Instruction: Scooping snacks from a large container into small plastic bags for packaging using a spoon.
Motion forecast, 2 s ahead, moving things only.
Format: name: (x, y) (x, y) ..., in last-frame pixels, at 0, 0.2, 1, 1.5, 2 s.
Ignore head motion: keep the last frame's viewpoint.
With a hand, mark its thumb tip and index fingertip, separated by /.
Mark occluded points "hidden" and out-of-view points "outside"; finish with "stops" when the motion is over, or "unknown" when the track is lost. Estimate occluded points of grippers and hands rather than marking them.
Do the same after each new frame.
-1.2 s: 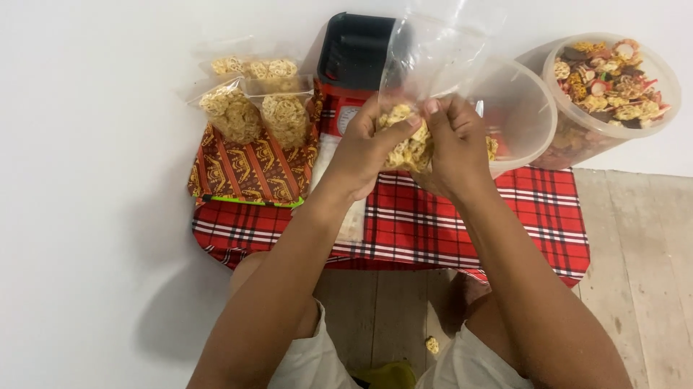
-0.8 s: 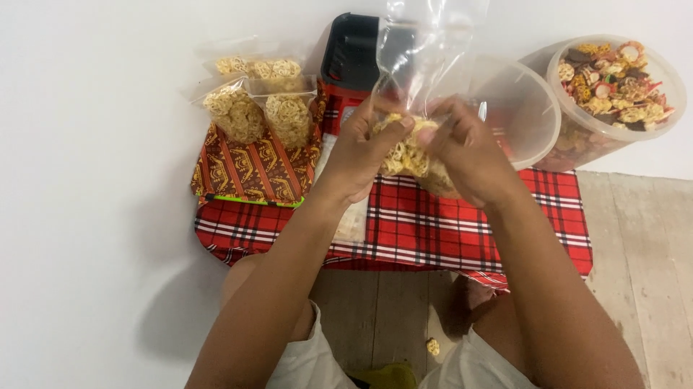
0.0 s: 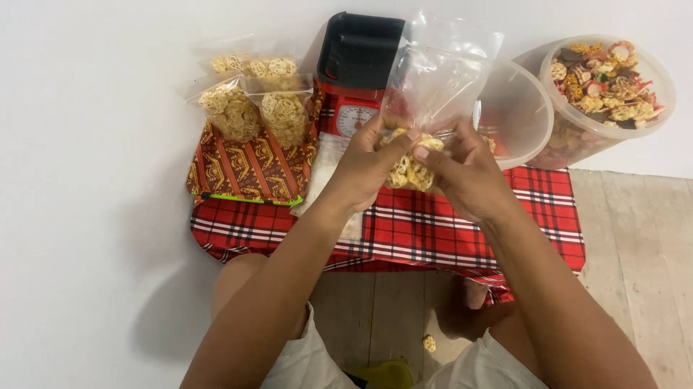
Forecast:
clear plastic bag partly filled with yellow snacks: (428, 117) (430, 123) (407, 127) (373, 140) (360, 143)
left hand: (408, 134)/(405, 125) (412, 139)/(411, 129) (428, 164)/(369, 90) (406, 147)/(341, 86) (384, 157)/(351, 96)
right hand: (422, 151)/(431, 132) (424, 155)/(432, 142) (401, 185)/(429, 142) (385, 239)/(404, 164) (482, 132)/(460, 125)

